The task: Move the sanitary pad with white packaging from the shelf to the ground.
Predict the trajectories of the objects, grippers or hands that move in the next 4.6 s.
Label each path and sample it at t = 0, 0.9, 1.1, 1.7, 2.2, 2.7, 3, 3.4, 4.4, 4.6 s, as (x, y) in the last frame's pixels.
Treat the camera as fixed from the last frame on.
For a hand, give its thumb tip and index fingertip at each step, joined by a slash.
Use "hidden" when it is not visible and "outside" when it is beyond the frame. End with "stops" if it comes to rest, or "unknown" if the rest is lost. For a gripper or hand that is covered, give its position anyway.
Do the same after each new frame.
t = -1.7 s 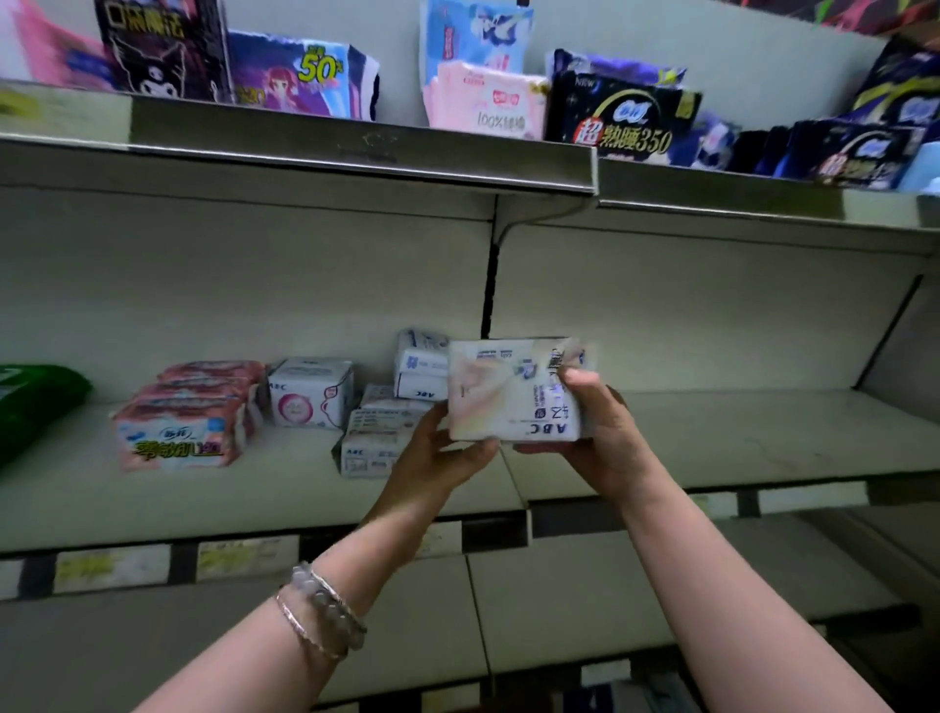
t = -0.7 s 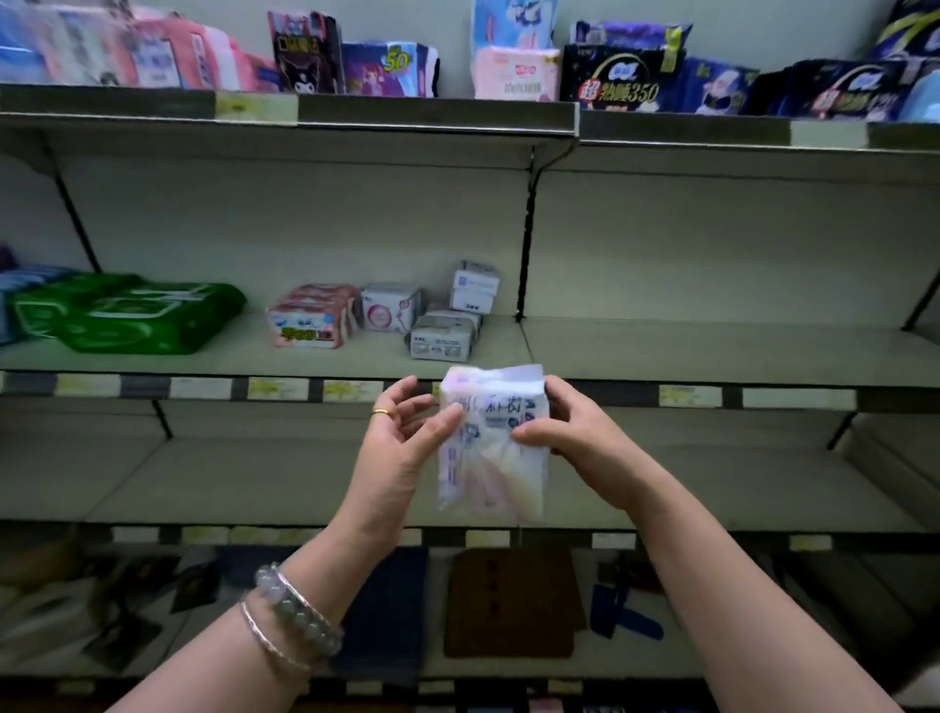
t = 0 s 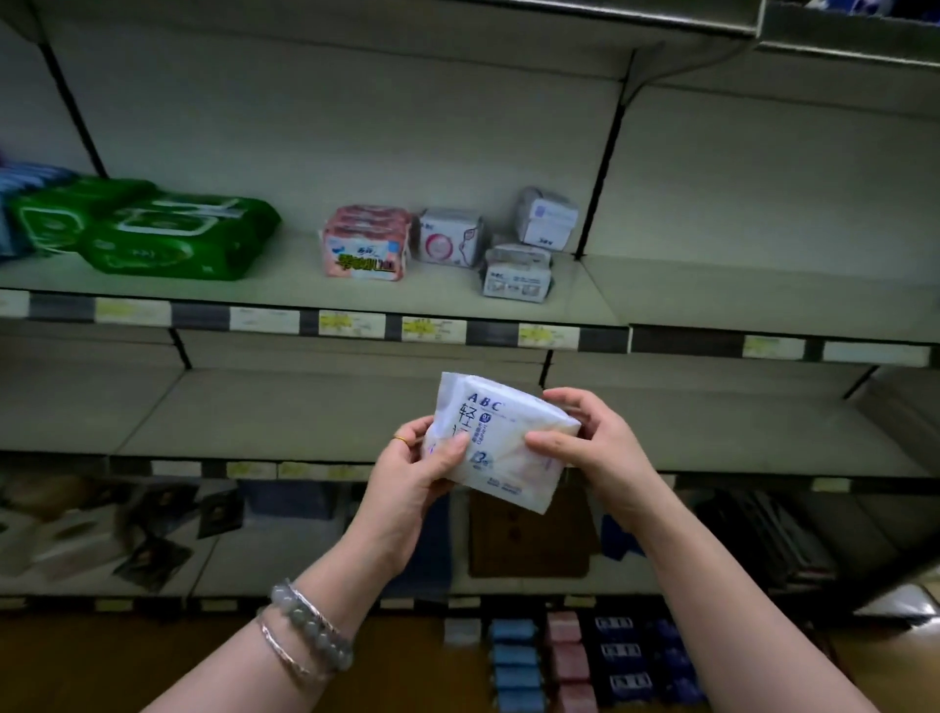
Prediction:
white ABC sanitary pad pack: (499, 440) (484, 562) (471, 593) (458, 644) (463, 665) (460, 659) (461, 660) (466, 665) (468, 657) (468, 657)
left hand: (468, 448)/(457, 422) (471, 586)/(465, 560) (455, 616)/(449, 591) (443, 660)/(441, 635) (449, 682)/(450, 661) (454, 669)/(447, 653) (451, 672)/(440, 655) (448, 670)/(437, 647) (480, 654)/(483, 640) (502, 646)/(504, 626)
right hand: (520, 450)/(538, 400) (493, 562)/(500, 536) (478, 596)/(485, 569) (466, 650)/(470, 621) (472, 674)/(474, 636) (473, 663)/(474, 639) (471, 664)/(474, 629) (480, 651)/(482, 642) (529, 610)/(524, 615) (549, 590)/(546, 595)

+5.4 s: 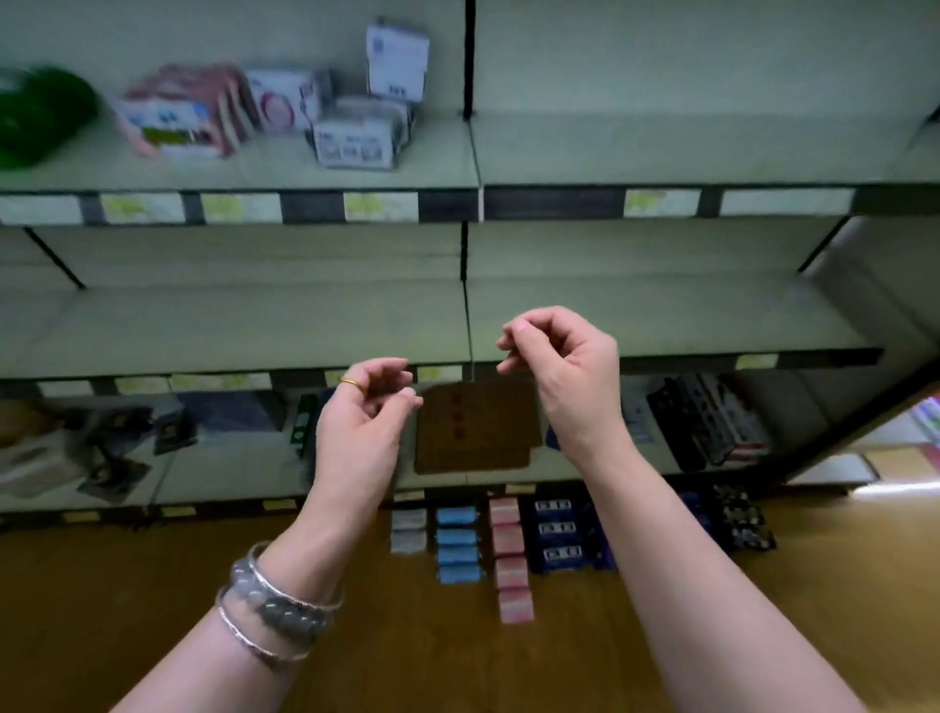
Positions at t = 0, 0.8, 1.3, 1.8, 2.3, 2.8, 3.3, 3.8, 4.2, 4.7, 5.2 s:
white ABC sanitary pad pack: (357, 140) (357, 140) (357, 140) (355, 124) (346, 63) (431, 76) (511, 206) (331, 319) (267, 382) (343, 418) (385, 505)
left hand: (410, 389)/(413, 362) (344, 155)/(343, 123) (296, 122)/(297, 113) (316, 133)/(304, 111) (332, 103)/(290, 40) (448, 106)/(401, 82) (435, 218)/(446, 241) (272, 341)/(287, 342) (226, 411)/(228, 396) (319, 447)/(326, 424) (374, 520)/(375, 495)
right hand: (514, 326)/(504, 337) (478, 100)/(471, 110) (361, 116)/(379, 98) (371, 154)/(379, 114) (352, 52)/(365, 80) (466, 84)/(474, 81) (552, 203)/(552, 181) (380, 277)/(374, 279) (298, 348)/(309, 340) (360, 416)/(371, 382) (398, 512)/(401, 490)

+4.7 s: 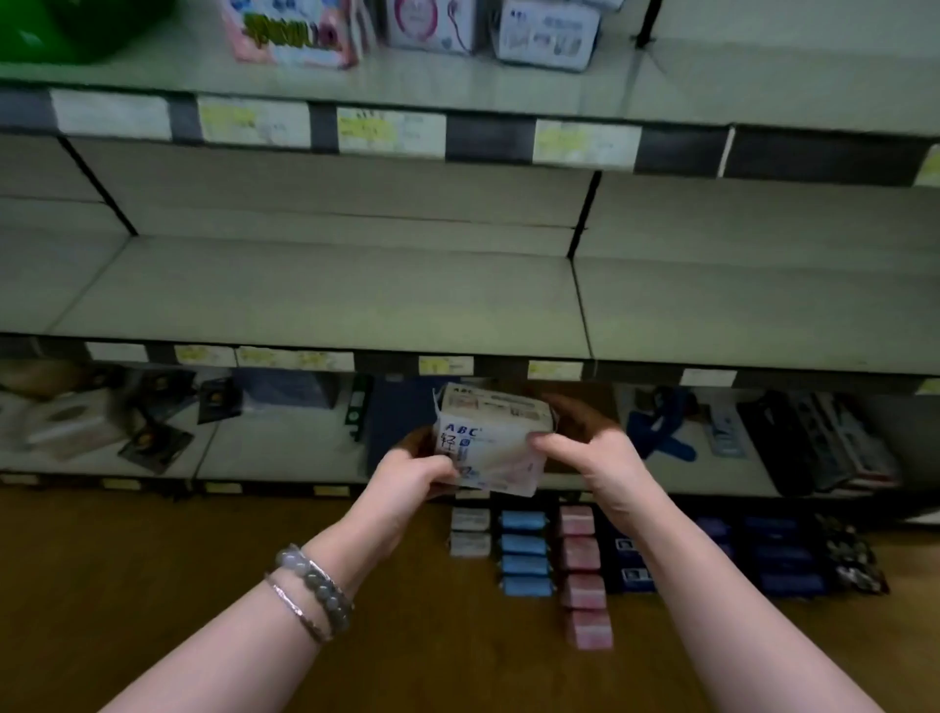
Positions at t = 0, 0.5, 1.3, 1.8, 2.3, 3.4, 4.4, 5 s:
white ABC sanitary pad pack: (492, 438) (472, 522) (472, 581) stops
left hand: (459, 474)/(465, 443) (459, 538)/(458, 508) (464, 594)/(467, 566) (457, 586)/(456, 569) (461, 579)/(456, 568) (452, 542)/(455, 545) (478, 555)/(489, 545) (578, 550)/(598, 526)
right hand: (524, 440)/(534, 393) (489, 531)/(493, 505) (483, 590)/(484, 561) (478, 575)/(482, 543) (481, 575)/(483, 547) (480, 535)/(480, 534) (560, 522)/(555, 520) (804, 478)/(814, 476)

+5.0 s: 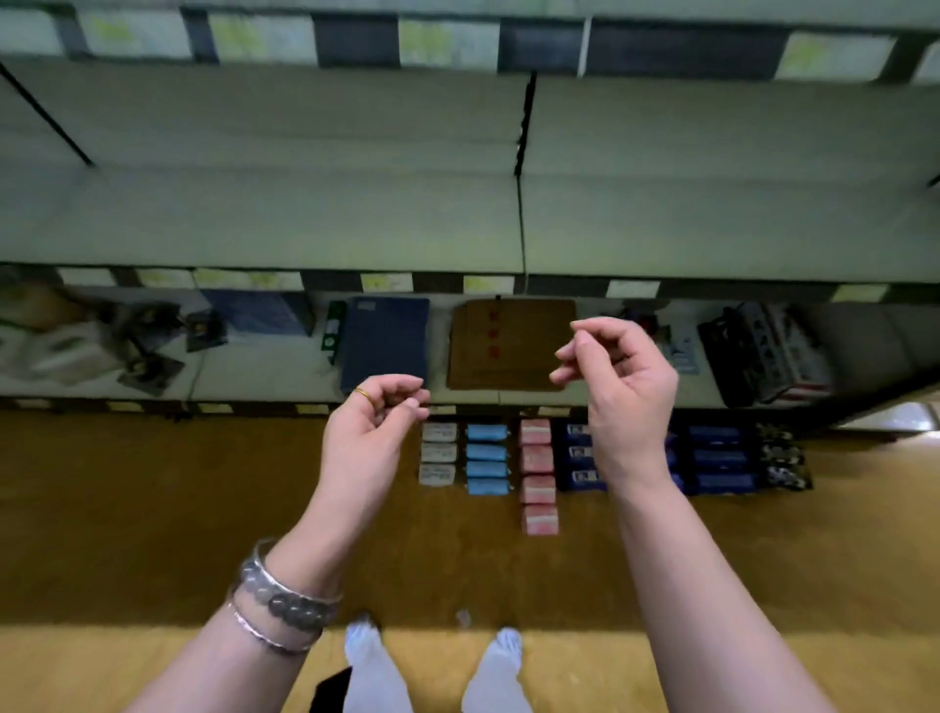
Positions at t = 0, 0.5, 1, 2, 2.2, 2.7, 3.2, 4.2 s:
left hand: (414, 394)/(426, 375) (459, 174)/(494, 140) outside outside outside outside outside outside
right hand: (583, 330)/(576, 323) (850, 16)/outside outside outside outside outside outside outside

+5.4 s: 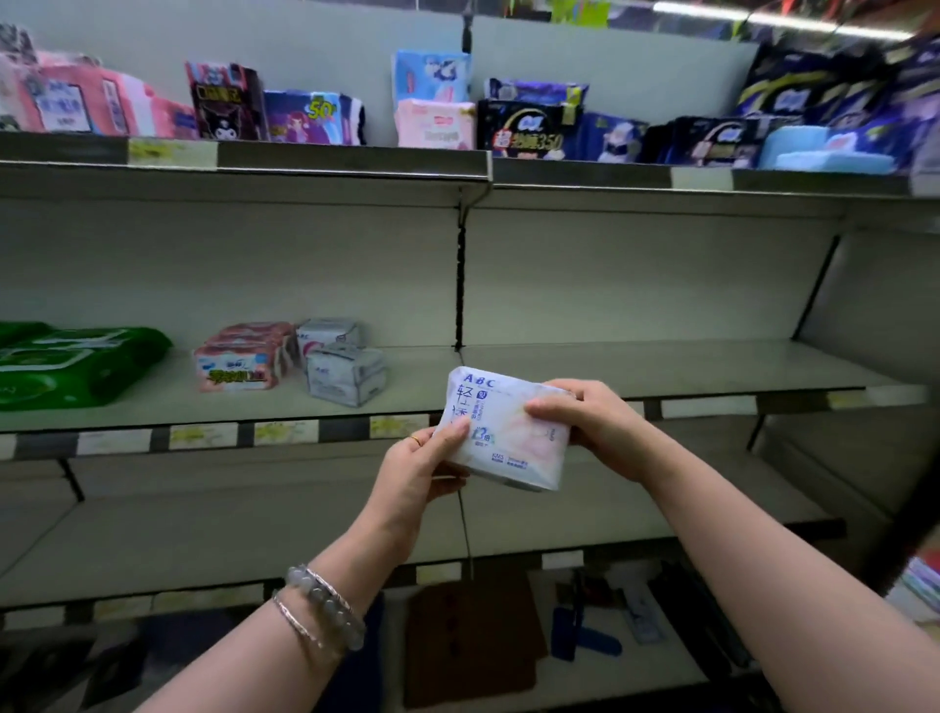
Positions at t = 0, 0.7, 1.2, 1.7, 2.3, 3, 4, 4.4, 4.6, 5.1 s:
white ABC sanitary pad pack: (507, 428) (435, 500) (341, 581) outside outside outside outside outside stops
left hand: (477, 426)/(476, 436) (408, 505)/(412, 512) (324, 604)/(339, 590) outside outside outside outside outside outside outside
right hand: (521, 410)/(519, 411) (490, 458)/(480, 468) (403, 557)/(399, 550) outside/(395, 671) outside outside outside outside outside outside

